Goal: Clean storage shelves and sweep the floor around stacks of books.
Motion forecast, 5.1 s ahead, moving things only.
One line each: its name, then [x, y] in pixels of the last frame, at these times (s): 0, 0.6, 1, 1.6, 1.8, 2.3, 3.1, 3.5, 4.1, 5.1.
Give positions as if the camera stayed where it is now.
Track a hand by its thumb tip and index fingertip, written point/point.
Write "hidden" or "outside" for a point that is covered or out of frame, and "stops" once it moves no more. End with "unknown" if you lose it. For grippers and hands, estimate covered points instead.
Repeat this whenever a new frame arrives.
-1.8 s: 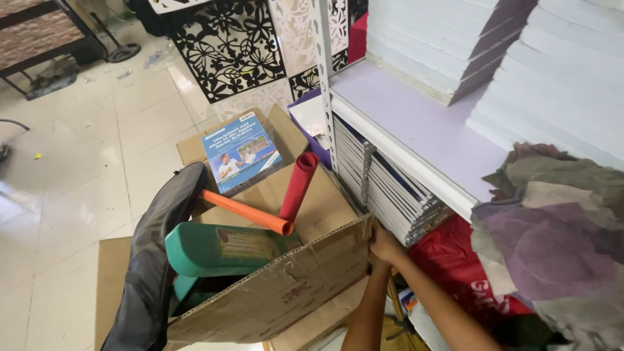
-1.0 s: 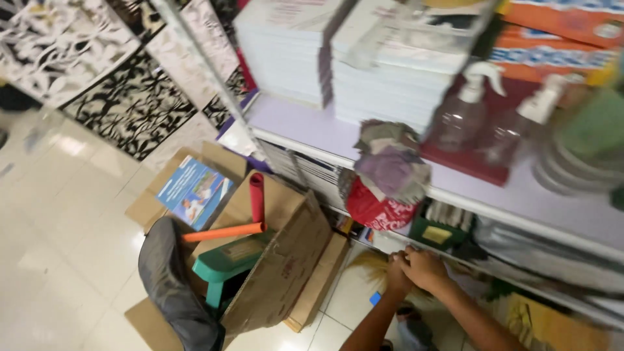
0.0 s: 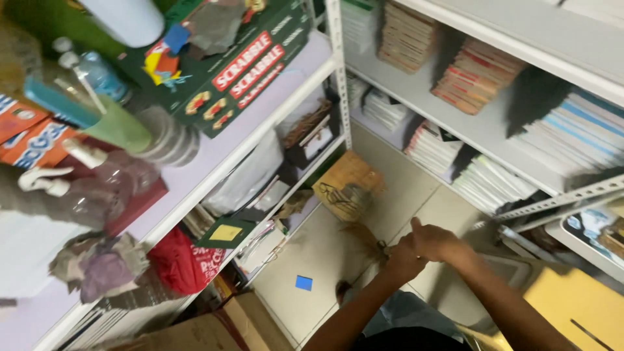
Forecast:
straw hand broom: [380, 250] [423, 177] [413, 116] [382, 75] [366, 77] [352, 105] [384, 131] [377, 100] [428, 164] [446, 198]
left hand: [428, 254]/[425, 244] [455, 208]/[463, 194] [448, 147]/[458, 133] [414, 102]/[413, 87] [401, 108]/[389, 93] [387, 134]/[386, 130] [397, 144]/[395, 142] [404, 149]/[403, 149] [427, 144]/[425, 149] [391, 209]/[392, 219]
right hand: [414, 242]/[418, 227] [457, 195]/[475, 194] [476, 140]/[475, 132] [420, 99]/[420, 103] [398, 106]/[400, 113] [381, 130]/[375, 120] [414, 132]/[416, 131] [415, 104]/[413, 105] [461, 187]/[461, 177] [478, 210]/[478, 210]

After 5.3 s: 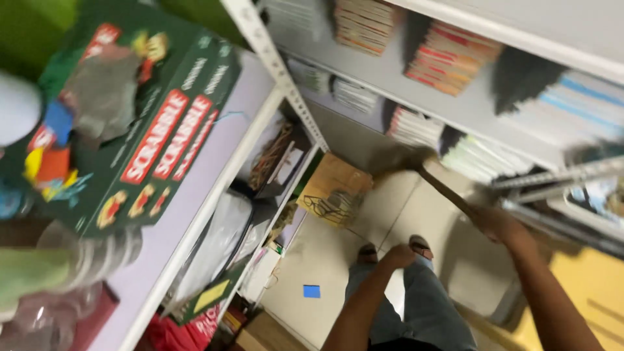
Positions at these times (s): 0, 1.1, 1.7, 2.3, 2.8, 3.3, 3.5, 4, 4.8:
straw hand broom: [429, 177] [431, 209] [476, 237] [463, 240] [440, 246] [421, 250] [400, 312] [411, 279] outside
left hand: [397, 241]/[398, 251] [413, 268]/[400, 275] [408, 265]/[392, 269] [432, 280]/[428, 286] [412, 279]/[409, 287] [397, 280]/[389, 281] [377, 315]/[373, 313] [387, 298]/[384, 299] outside
right hand: [470, 219]/[470, 215] [447, 271]/[446, 262] [453, 283]/[454, 278] [428, 283]/[432, 282] [392, 306]/[404, 296] [391, 282]/[392, 279] [370, 329]/[370, 326] [370, 325]/[382, 317] outside

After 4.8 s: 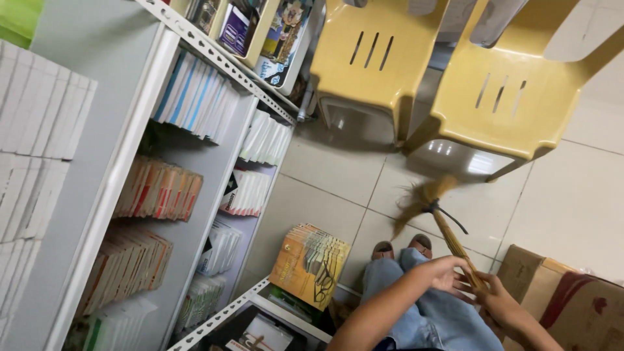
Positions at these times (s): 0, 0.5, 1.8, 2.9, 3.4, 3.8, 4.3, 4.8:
straw hand broom: [441, 222] [305, 183] [364, 131] [437, 219] [392, 286] [388, 311] [412, 277] [404, 288]
left hand: [468, 267]/[474, 276] [333, 193]/[346, 198] [364, 150]/[364, 147] [408, 251]/[403, 259] [347, 320]/[331, 315] [358, 292]/[345, 292] [378, 271]/[360, 265] [386, 306]/[382, 299]
right hand: [476, 286]/[479, 274] [337, 206]/[333, 200] [359, 154]/[362, 149] [378, 269]/[400, 273] [308, 313]/[308, 322] [354, 280]/[349, 274] [348, 249]/[346, 255] [382, 295]/[380, 292]

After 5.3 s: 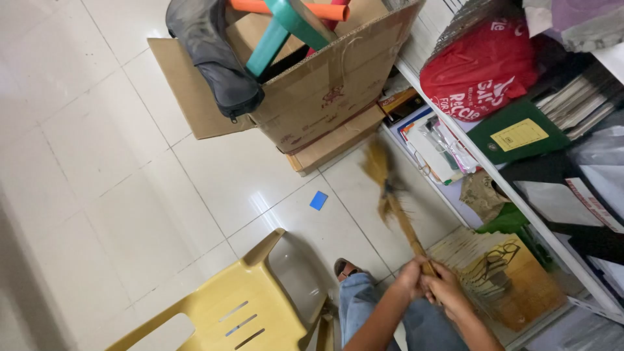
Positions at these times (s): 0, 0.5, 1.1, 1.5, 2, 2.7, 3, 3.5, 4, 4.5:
straw hand broom: [396, 207] [365, 194] [368, 199] [328, 222] [342, 204] [327, 211] [335, 209] [334, 197] [323, 194] [418, 210]
small blue card: [319, 200] [319, 200] [319, 200] [319, 200] [319, 200] [301, 218] [305, 219] [274, 210] [274, 201] [362, 130]
left hand: [421, 252]/[437, 258] [381, 220]/[386, 222] [378, 230]/[386, 232] [356, 259]/[358, 253] [332, 225]/[327, 217] [308, 215]/[303, 211] [308, 227]/[298, 224] [281, 213]/[280, 212] [276, 212]/[274, 214] [346, 151]/[349, 153]
right hand: [421, 273]/[417, 261] [379, 228]/[375, 227] [373, 245]/[370, 236] [376, 273]/[371, 254] [370, 205]/[367, 202] [317, 191]/[323, 192] [336, 185]/[341, 188] [332, 172]/[338, 175] [327, 161]/[336, 166] [449, 171]/[447, 173]

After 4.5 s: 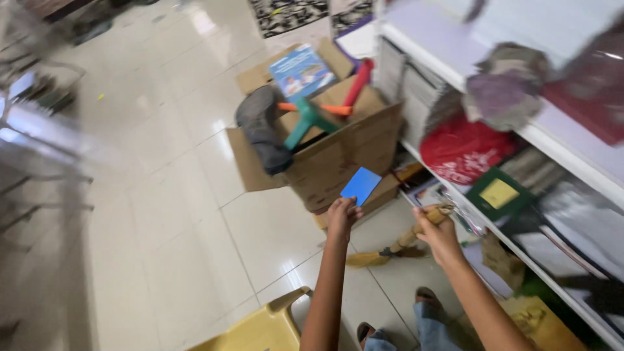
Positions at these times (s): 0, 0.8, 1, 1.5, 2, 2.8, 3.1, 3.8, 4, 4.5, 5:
straw hand broom: [402, 244] [555, 248] [536, 251] [496, 258] [463, 264] [385, 268] [340, 291] [370, 270] [377, 270] [313, 272] [347, 286]
small blue card: [361, 186] outside outside hidden hidden hidden hidden hidden hidden hidden hidden
yellow plastic chair: [255, 333] [255, 333] [255, 333] [255, 333] [255, 333] [255, 333] [255, 333] outside outside outside [281, 341]
left hand: [350, 200]/[352, 203] outside outside outside [535, 264]/[528, 242] [389, 317]/[389, 301] [323, 324]/[319, 314] outside outside outside outside
right hand: [420, 213]/[422, 216] [545, 234]/[536, 233] [569, 234]/[559, 236] [535, 242]/[543, 233] [511, 263]/[507, 252] [408, 294]/[407, 300] [348, 302]/[347, 312] [427, 303]/[431, 312] [423, 304]/[427, 311] [353, 299]/[356, 303] [384, 302]/[384, 305]

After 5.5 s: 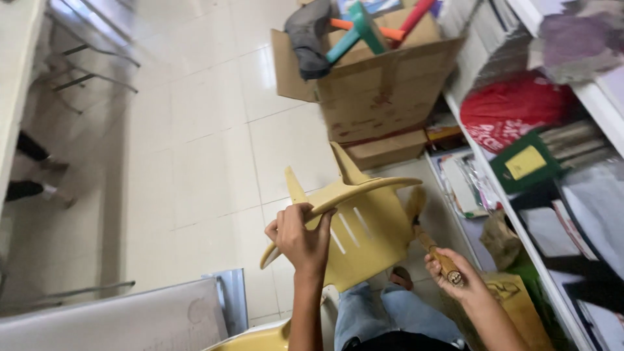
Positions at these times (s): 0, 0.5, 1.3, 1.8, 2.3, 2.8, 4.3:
straw hand broom: [423, 238] [506, 269] [477, 271] [419, 294] [349, 292] [284, 259] [253, 270]
yellow plastic chair: [349, 222] [418, 211] [418, 176] stops
left hand: [332, 209]/[311, 209] [429, 164]/[410, 156] [422, 115]/[411, 92] [431, 295]/[434, 309] [346, 292]/[350, 295] [313, 286]/[314, 280] [284, 262]/[288, 260]
right hand: [441, 252]/[432, 254] [518, 285]/[508, 285] [493, 304]/[480, 306] [427, 306]/[420, 311] [350, 293]/[348, 295] [321, 287]/[320, 299] [278, 276]/[281, 275]

